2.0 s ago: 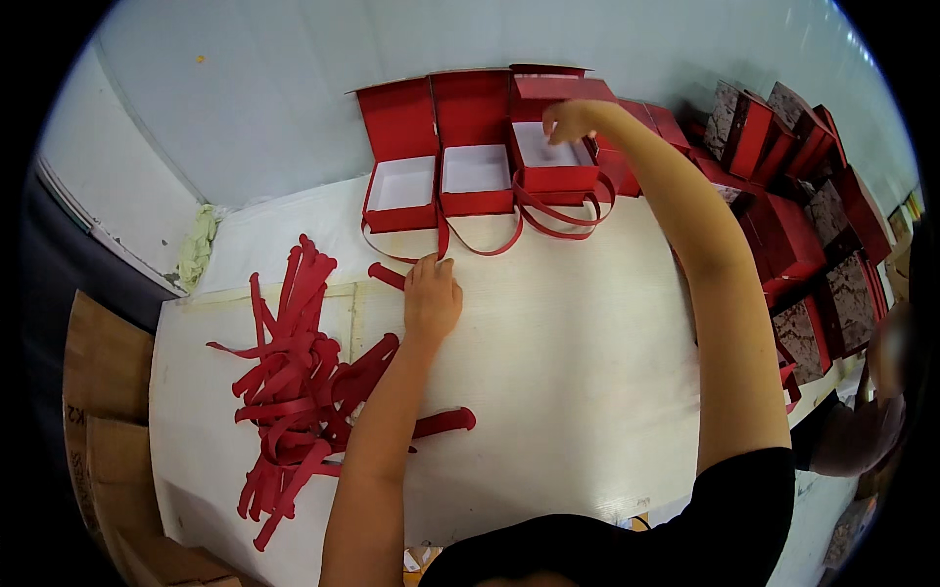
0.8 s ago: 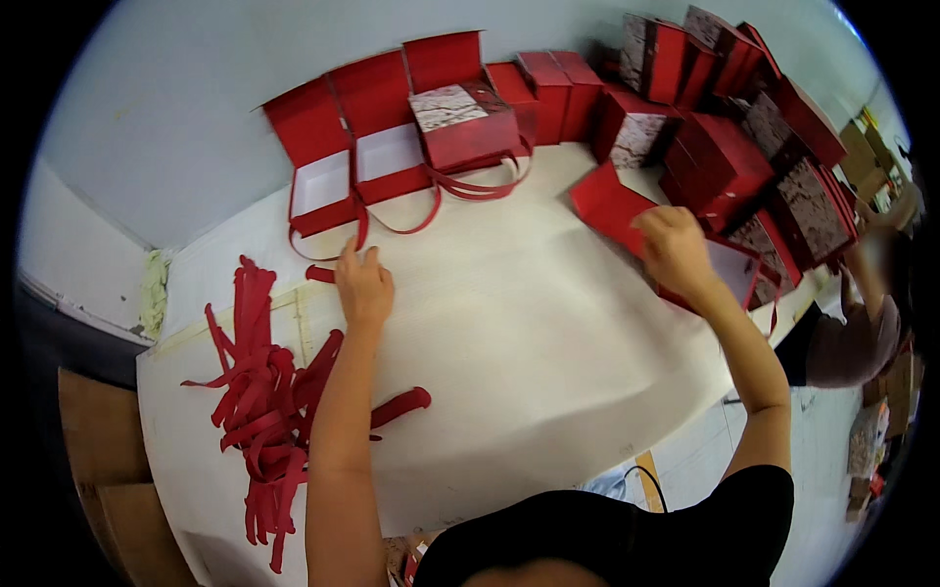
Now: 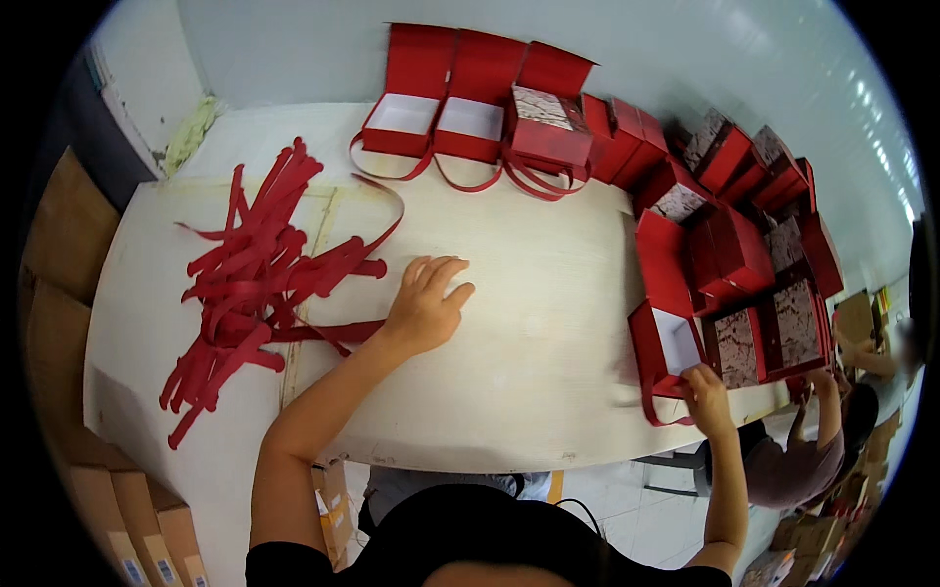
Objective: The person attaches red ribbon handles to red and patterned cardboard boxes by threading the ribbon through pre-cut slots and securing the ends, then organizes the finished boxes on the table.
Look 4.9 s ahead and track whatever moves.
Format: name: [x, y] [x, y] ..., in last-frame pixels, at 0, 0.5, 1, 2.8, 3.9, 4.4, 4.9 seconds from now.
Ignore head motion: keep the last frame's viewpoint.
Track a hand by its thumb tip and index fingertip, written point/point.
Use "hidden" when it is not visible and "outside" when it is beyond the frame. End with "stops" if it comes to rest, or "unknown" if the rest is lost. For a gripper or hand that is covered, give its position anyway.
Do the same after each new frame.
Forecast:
red patterned gift box with ribbon handle: [668, 348] [594, 189] [480, 93] [475, 109] stops
red gift box with blossom-patterned lid: [745, 251] [745, 251] [745, 251] [735, 247] [605, 317] [578, 329] [549, 458]
red gift box with blossom-patterned lid: [717, 257] [717, 257] [717, 257] [703, 232] [487, 331] [458, 322] [458, 322]
left hand: [450, 302]/[467, 290] [452, 329]/[465, 316] [447, 335]/[458, 318] [382, 392]/[390, 385] [461, 384]/[445, 329] [403, 372]/[412, 343] [511, 478]/[502, 423]
right hand: [680, 389]/[683, 380] [605, 266]/[608, 262] [466, 106]/[466, 95] [727, 247]/[750, 239] [592, 351]/[592, 350] [625, 329]/[620, 316] [593, 473]/[596, 457]

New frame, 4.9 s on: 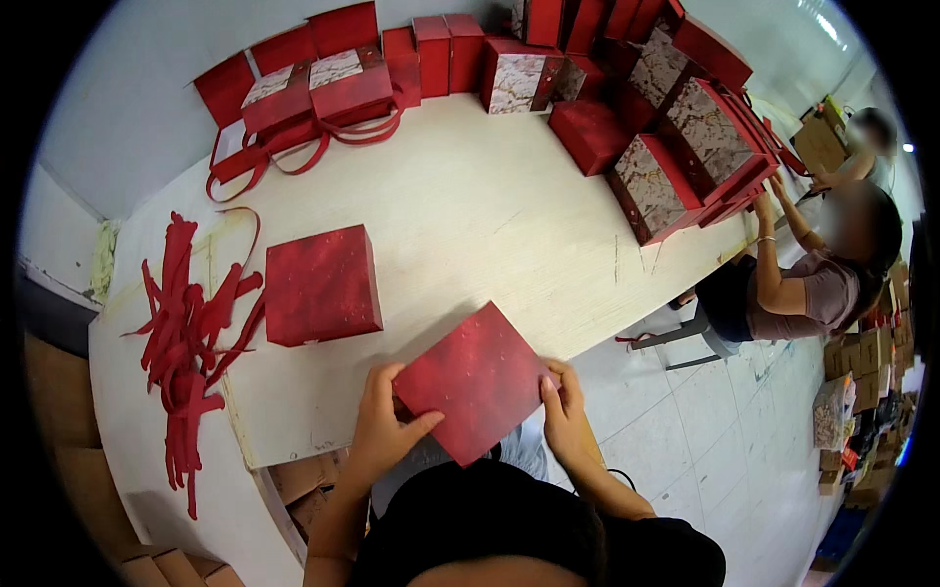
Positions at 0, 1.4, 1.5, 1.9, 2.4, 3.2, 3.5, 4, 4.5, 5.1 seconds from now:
red gift box with blossom-patterned lid: [470, 382] [463, 321] [464, 327] [454, 338] [457, 316] [438, 315] stops
red gift box with blossom-patterned lid: [322, 285] [322, 285] [322, 285] [322, 285] [322, 285] [319, 287] [296, 312] [319, 364] [329, 370] [333, 373]
left hand: [443, 417]/[405, 364] [436, 392]/[436, 394] [435, 390]/[431, 385] [456, 403]/[447, 400] [431, 381]/[428, 367] [306, 334]/[277, 314] [285, 370]/[266, 350] [299, 416]/[322, 386] [291, 405]/[277, 383] [351, 440]/[328, 447]
right hand: [540, 380]/[539, 362] [534, 349]/[556, 321] [547, 350]/[569, 305] [553, 183]/[540, 128] [478, 241]/[483, 217] [377, 384]/[371, 336] [350, 378]/[347, 324] [303, 469]/[288, 462] [312, 382]/[297, 351] [392, 394]/[418, 382]

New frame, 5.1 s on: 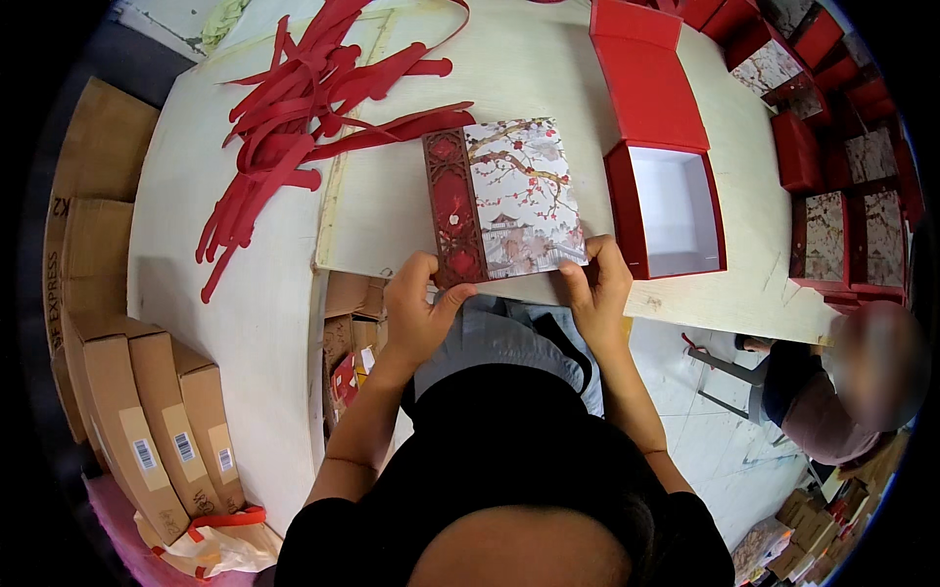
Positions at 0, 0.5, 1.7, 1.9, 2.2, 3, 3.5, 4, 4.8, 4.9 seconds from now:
red gift box with blossom-patterned lid: [665, 208] [665, 208] [665, 208] [665, 208] [665, 208] [658, 237] [649, 220] stops
red gift box with blossom-patterned lid: [502, 201] [509, 228] [518, 202] [523, 219] [521, 217] [532, 211] [538, 197] stops
red ribbon handle: hidden hidden hidden hidden hidden hidden hidden [364, 83] [759, 360] [783, 407]
left hand: [478, 284]/[438, 279] [525, 371]/[512, 348] [452, 257]/[441, 275] [440, 260]/[446, 253] [479, 281]/[475, 281] [541, 293]/[541, 284] [540, 288]/[540, 271] [332, 113]/[335, 103] [694, 407]/[703, 397] [712, 438]/[756, 404]
right hand: [554, 258]/[583, 261] [594, 223]/[608, 199] [581, 259]/[588, 280] [599, 279]/[602, 301] [711, 115]/[629, 54] [630, 305]/[641, 294] [624, 285]/[630, 276] [657, 314]/[657, 304] [725, 390]/[748, 354] [737, 415]/[766, 383]

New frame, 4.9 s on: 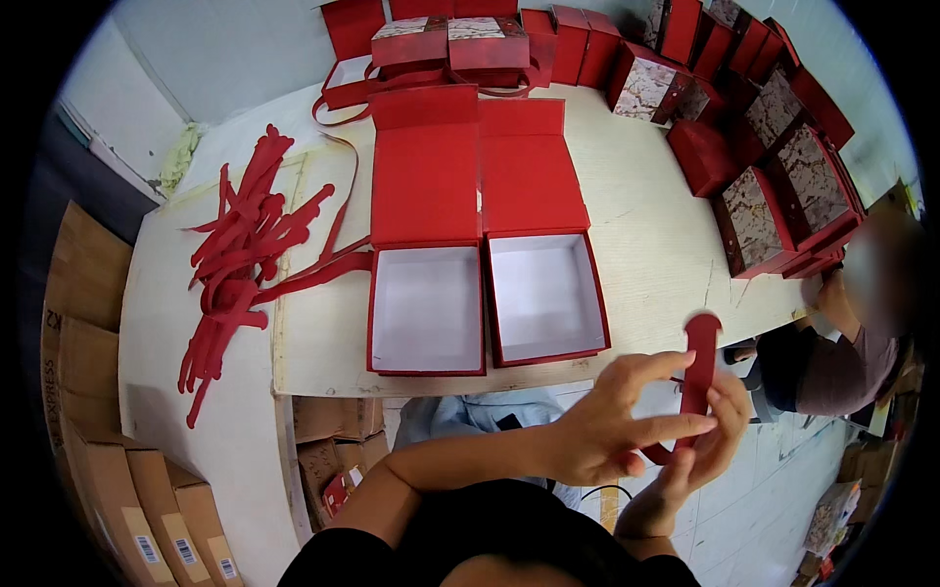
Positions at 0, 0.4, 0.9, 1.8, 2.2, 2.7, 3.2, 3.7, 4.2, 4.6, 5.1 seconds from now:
red gift box with blossom-patterned lid: [546, 296] [546, 296] [536, 291] [520, 299] [519, 301] [516, 302] [510, 305] [494, 299] [504, 301] stops
red ribbon handle: [690, 418] [639, 401] [626, 360] [596, 367] [608, 373] [560, 352] [554, 365] [544, 367] [538, 370] [529, 379] hidden
left hand: [640, 472]/[690, 421] [641, 442]/[661, 345] [542, 362]/[545, 351] [558, 374]/[548, 349] [547, 374]/[537, 361] [540, 377]/[526, 370] [541, 381]/[526, 372] [523, 368]/[525, 361] [529, 369]/[537, 363] [525, 387]/[526, 370] [521, 374]/[527, 370]
right hand: [676, 439]/[707, 394] [622, 442]/[622, 401] [625, 361]/[623, 356] [598, 378]/[603, 364] [601, 355]/[598, 361] [571, 356]/[572, 350] [566, 366]/[566, 360] [557, 376]/[559, 373] [550, 381]/[555, 369] [540, 384]/[543, 371] [516, 403]/[538, 389]

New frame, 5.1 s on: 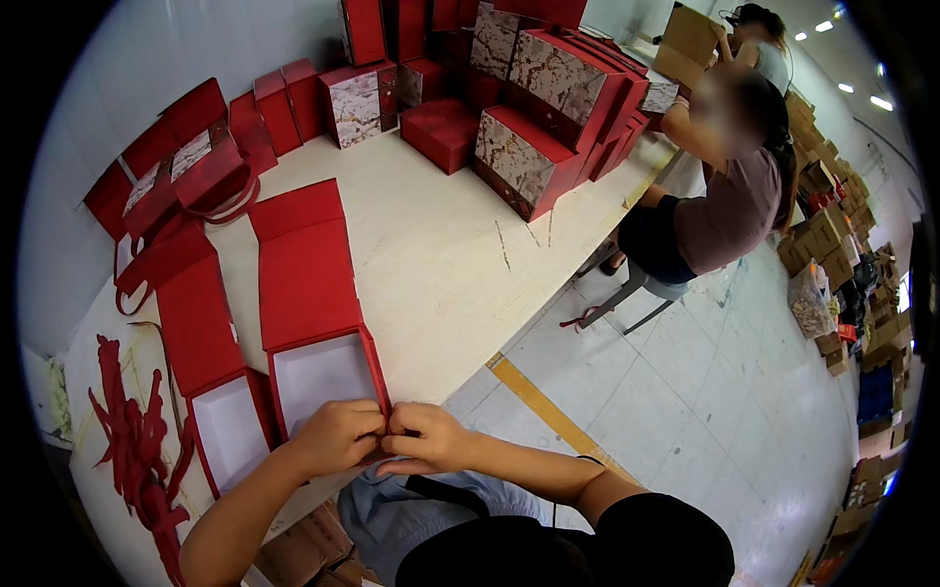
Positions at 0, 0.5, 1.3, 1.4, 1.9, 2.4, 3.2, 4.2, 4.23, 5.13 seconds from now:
red gift box with blossom-patterned lid: [327, 389] [321, 383] [316, 365] [318, 363] [335, 373] [335, 384] [335, 384] [363, 377] stops
red ribbon handle: hidden hidden [441, 401] [442, 397] [477, 395] [455, 410] [455, 455] [401, 509] stops
left hand: [375, 442]/[377, 436] [376, 436]/[382, 425] [381, 378]/[375, 371] [382, 377]/[376, 370] [382, 397]/[372, 380] [450, 480]/[414, 443] [443, 490]/[444, 470] [373, 495]/[357, 487] [380, 490]/[356, 480] [354, 461]/[345, 464]
right hand: [385, 470]/[393, 448] [386, 458]/[396, 434] [392, 391]/[390, 362] [399, 385]/[393, 362] [431, 364]/[402, 347] [463, 418]/[456, 403] [438, 402]/[426, 377] [399, 445]/[390, 427] [400, 444]/[391, 426] [408, 441]/[391, 424]

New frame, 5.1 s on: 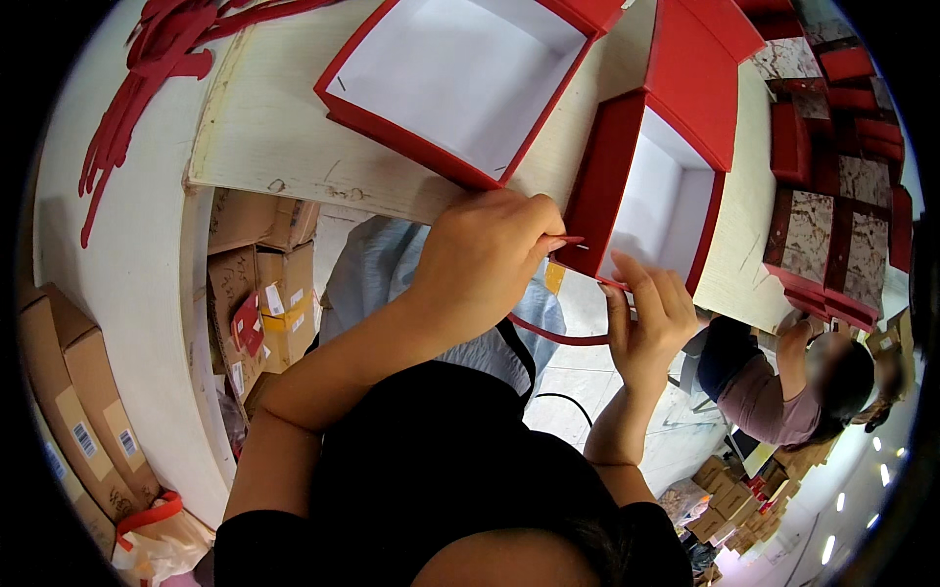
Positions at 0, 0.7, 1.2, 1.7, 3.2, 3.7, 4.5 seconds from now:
red gift box with blossom-patterned lid: [648, 198] [647, 198] [650, 197] [649, 197] [646, 202] [639, 226] [629, 221]
red ribbon handle: [558, 338] [561, 338] [564, 339] [582, 345] [586, 336] [572, 353] [565, 361]
left hand: [553, 241]/[547, 233] [534, 244]/[546, 233] [552, 253]/[566, 237] [557, 245]/[572, 229] [551, 257]/[592, 242] [525, 236]/[587, 232] [560, 283]/[594, 233]
right hand: [600, 282]/[619, 258] [598, 284]/[618, 258] [600, 284]/[618, 259] [624, 277]/[610, 254] [595, 263]/[602, 248] [640, 290]/[660, 264] [690, 205]/[688, 182]

